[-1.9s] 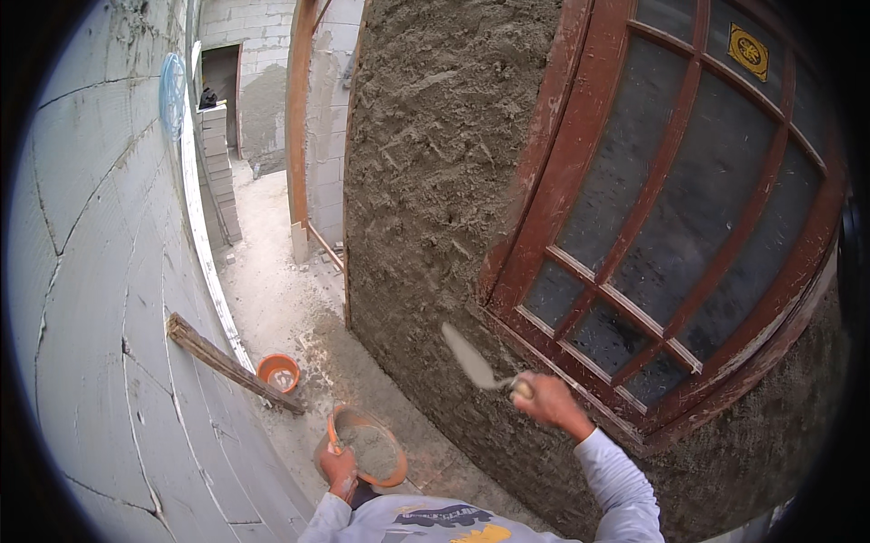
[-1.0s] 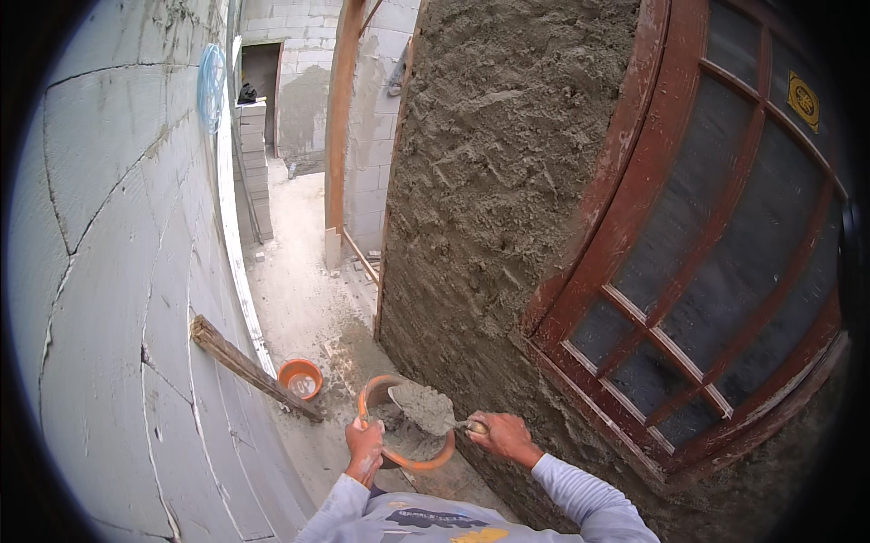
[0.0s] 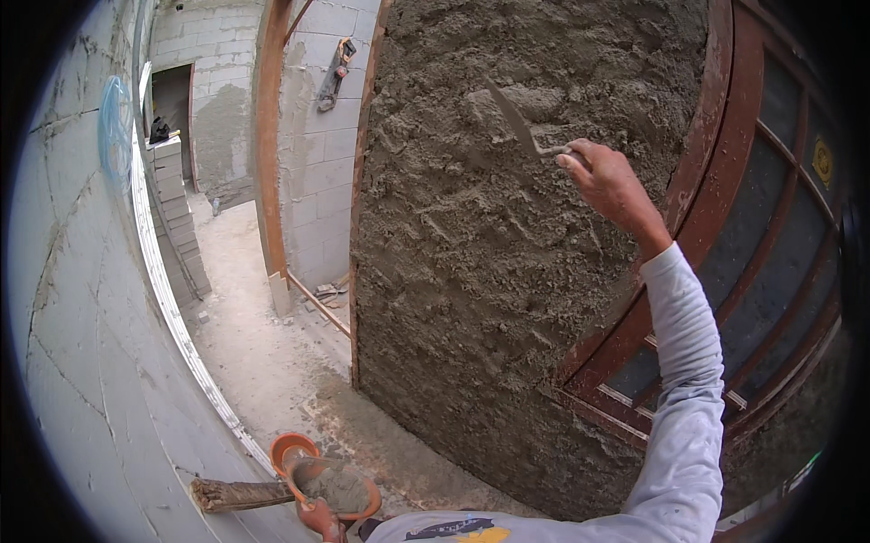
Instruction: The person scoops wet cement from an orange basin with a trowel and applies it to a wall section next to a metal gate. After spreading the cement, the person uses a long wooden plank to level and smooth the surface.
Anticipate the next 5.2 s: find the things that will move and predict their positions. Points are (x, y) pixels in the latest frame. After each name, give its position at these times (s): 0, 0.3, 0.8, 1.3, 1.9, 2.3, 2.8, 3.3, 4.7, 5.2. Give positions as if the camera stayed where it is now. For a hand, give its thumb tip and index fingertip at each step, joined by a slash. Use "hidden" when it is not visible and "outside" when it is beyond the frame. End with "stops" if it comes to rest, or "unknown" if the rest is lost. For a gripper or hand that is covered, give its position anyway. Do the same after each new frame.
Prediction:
pointed trowel with wooden handle: (527, 138) (510, 146) (603, 146) (577, 23) (597, 396) (519, 504) (486, 496) (369, 340) (511, 42) outside
orange cement bucket with wire handle: (334, 490) (343, 475) (340, 483) (341, 490) (414, 521) (505, 508) (462, 495) (347, 448) (324, 445) (317, 450)
left hand: (315, 500)/(308, 492) (326, 487)/(318, 478) (321, 491)/(315, 482) (324, 501)/(315, 491) (398, 528)/(392, 520) (494, 514)/(484, 507) (437, 499)/(434, 493) (329, 459)/(321, 448) (307, 452)/(299, 443) (304, 458)/(293, 449)
right hand: (564, 159)/(569, 155) (536, 170)/(545, 165) (642, 172)/(651, 154) (656, 70)/(601, 60) (635, 422)/(631, 399) (534, 515)/(533, 503) (523, 506)/(520, 493) (433, 362)/(435, 334) (541, 47)/(551, 41) outside/(430, 8)

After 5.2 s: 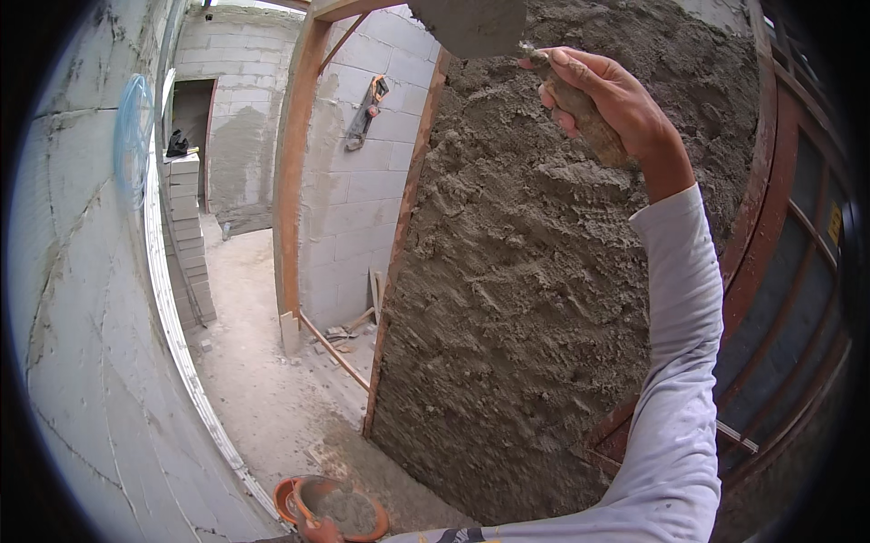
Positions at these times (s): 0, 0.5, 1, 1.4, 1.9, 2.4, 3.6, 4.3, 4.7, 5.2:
pointed trowel with wooden handle: (500, 35) (485, 87) (551, 110) (526, 68) (508, 54) (423, 482) (433, 210) (438, 177) (496, 145) (438, 60)
orange cement bucket with wire handle: (340, 509) (340, 518) (333, 511) (338, 506) (344, 512) (368, 499) (358, 522) (330, 466) (341, 472) (331, 472)
left hand: (327, 517)/(313, 506) (322, 526)/(315, 518) (316, 516)/(307, 506) (322, 513)/(313, 503) (330, 516)/(322, 509) (365, 504)/(358, 501) (339, 529)/(330, 517) (316, 474)/(309, 464) (324, 477)/(320, 468) (315, 480)/(310, 473)
right hand: (556, 52)/(536, 76) (510, 104)/(520, 106) (577, 122)/(585, 125) (562, 79)/(572, 70) (518, 79)/(512, 88) (451, 487)/(452, 479) (480, 243)/(465, 249) (461, 184)/(476, 185) (523, 158)/(536, 153) (466, 80)/(449, 83)

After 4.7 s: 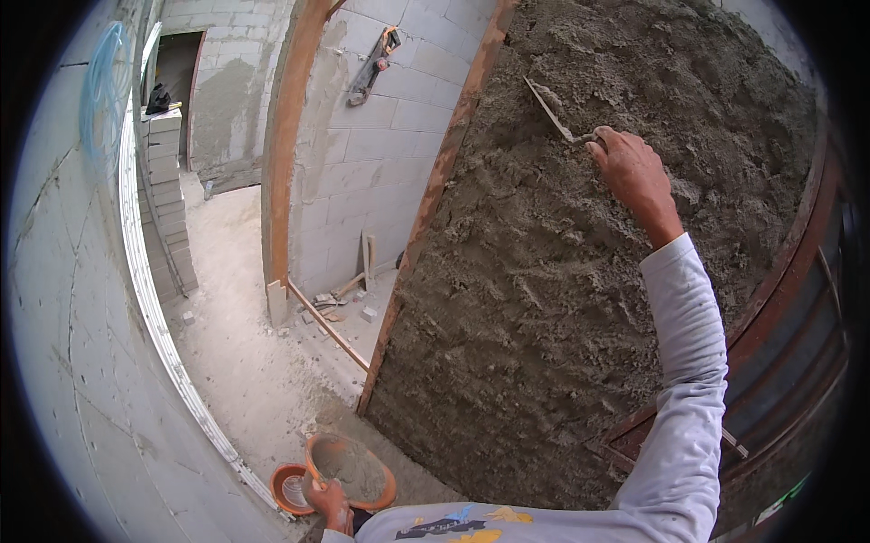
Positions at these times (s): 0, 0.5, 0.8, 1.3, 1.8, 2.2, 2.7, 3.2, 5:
pointed trowel with wooden handle: (559, 124) (553, 14) (584, 24) (475, 176) (415, 460) (456, 516) (573, 460) (753, 134) (732, 117)
orange cement bucket with wire handle: (349, 472) (338, 472) (330, 480) (335, 471) (388, 477) (432, 498) outside (367, 536) (396, 537)
left hand: (333, 479)/(326, 469) (322, 483)/(315, 474) (315, 489)/(302, 476) (321, 479)/(312, 466) (382, 484)/(373, 475) (419, 504)/(411, 494) outside outside/(332, 540) (385, 542)/(377, 533)
right hand: (591, 145)/(602, 141) (595, 52)/(554, 45) (605, 53)/(607, 54) (501, 206)/(515, 193) (438, 472)/(441, 460) (479, 524)/(475, 511) (627, 463)/(610, 435) (762, 165)/(745, 172) (741, 167)/(730, 161)

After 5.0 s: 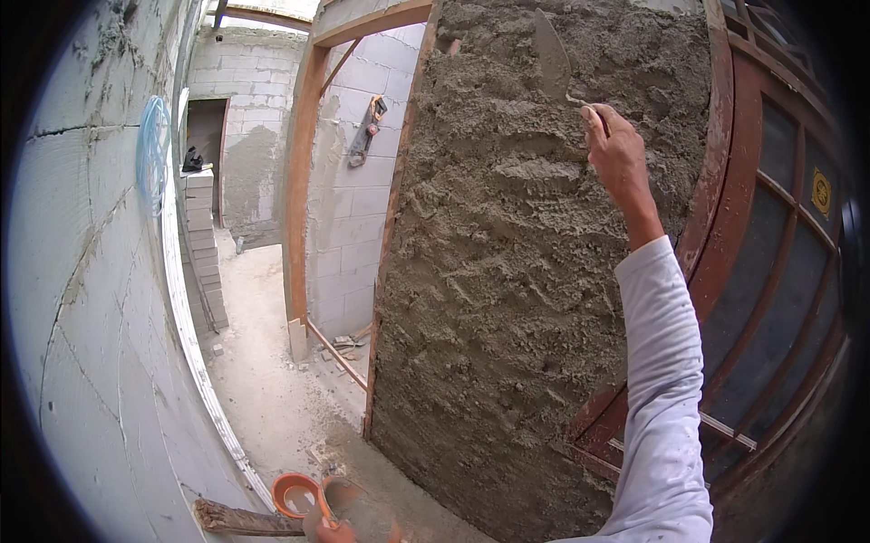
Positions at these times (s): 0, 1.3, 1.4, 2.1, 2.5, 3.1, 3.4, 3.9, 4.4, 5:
pointed trowel with wooden handle: (560, 77) (466, 534) (464, 531) (422, 413) (531, 52) (570, 83) (554, 87) (651, 89) outside (482, 509)
orange cement bucket with wire handle: (356, 513) (439, 515) (437, 513) (370, 484) (358, 500) (376, 502) (374, 509) (364, 502) (357, 504) (413, 525)
left hand: (344, 515)/(339, 506) (411, 517)/(392, 503) (405, 514)/(386, 500) (342, 487)/(324, 472) (332, 506)/(316, 488) (348, 507)/(332, 495) (340, 511)/(328, 494) (327, 493)/(315, 479) (330, 510)/(314, 499) (409, 524)/(396, 515)
right hand: (581, 114)/(584, 117) (502, 541)/(500, 527) (499, 539)/(498, 525) (466, 431)/(474, 414) (563, 85)/(537, 109) (596, 99)/(600, 103) (575, 97)/(583, 103) (682, 102)/(685, 90) (511, 9)/(494, 26) (518, 513)/(514, 497)

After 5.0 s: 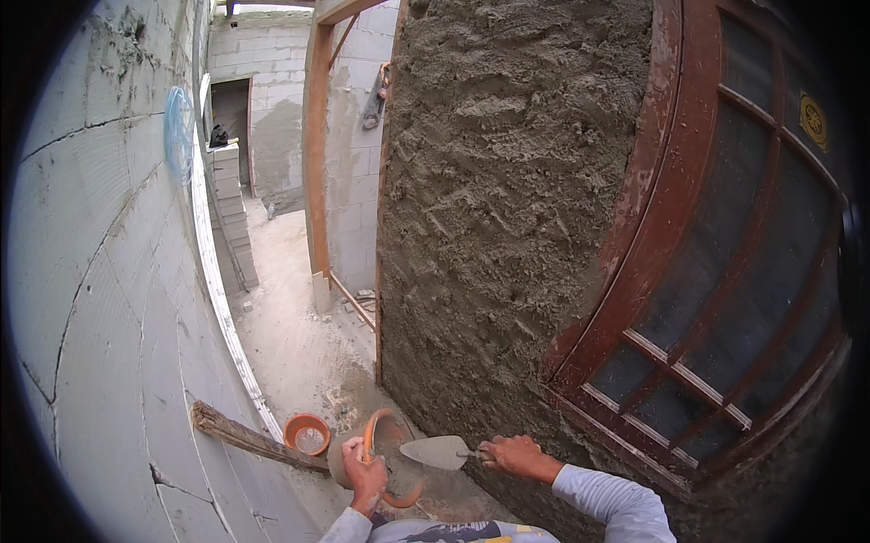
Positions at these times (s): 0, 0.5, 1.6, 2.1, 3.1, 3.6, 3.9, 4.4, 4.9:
pointed trowel with wooden handle: (451, 453) (468, 500) (718, 21) (482, 442) (595, 183) (640, 58) (560, 91) (683, 86) outside
orange cement bucket with wire handle: (382, 459) (447, 481) (355, 492) (408, 456) (396, 494) (347, 455) (353, 435) (358, 450) (371, 458)
left hand: (378, 457)/(367, 447) (439, 479)/(432, 474) (332, 496)/(320, 482) (396, 458)/(385, 445) (370, 496)/(351, 482) (318, 456)/(305, 441) (324, 436)/(309, 423) (332, 440)/(322, 425) (345, 458)/(330, 442)
right hand: (485, 463)/(485, 446) (493, 509)/(492, 495) (740, 46)/(730, 49) (524, 451)/(521, 432) (656, 248)/(625, 245) (679, 87)/(682, 89) (588, 107)/(602, 108) (720, 121)/(728, 113) outside

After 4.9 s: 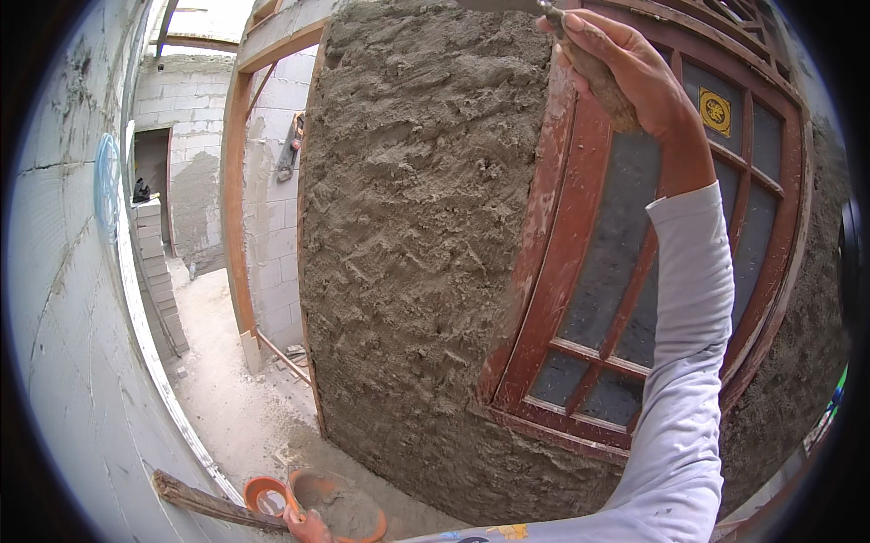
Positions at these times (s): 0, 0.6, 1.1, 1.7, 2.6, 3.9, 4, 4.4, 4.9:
pointed trowel with wooden handle: (534, 7) (460, 507) (462, 536) (406, 416) outside (369, 7) (379, 20) (416, 432) (445, 517)
orange cement bucket with wire handle: (336, 508) (390, 542) (425, 520) (367, 494) (286, 458) (300, 460) (311, 469) (359, 508) (418, 507)
left hand: (310, 512)/(291, 499) (383, 542)/(363, 531) (439, 522)/(431, 523) (336, 504)/(319, 487) (256, 464)/(253, 464) (271, 467)/(260, 455) (282, 477)/(269, 464) (338, 509)/(319, 498) (428, 509)/(418, 504)
right hand: (567, 23)/(546, 35) (504, 502)/(494, 488) (492, 538)/(484, 525) (456, 422)/(455, 404) outside (391, 7)/(388, 15) (407, 29)/(408, 44) (437, 455)/(439, 459) (463, 526)/(457, 517)

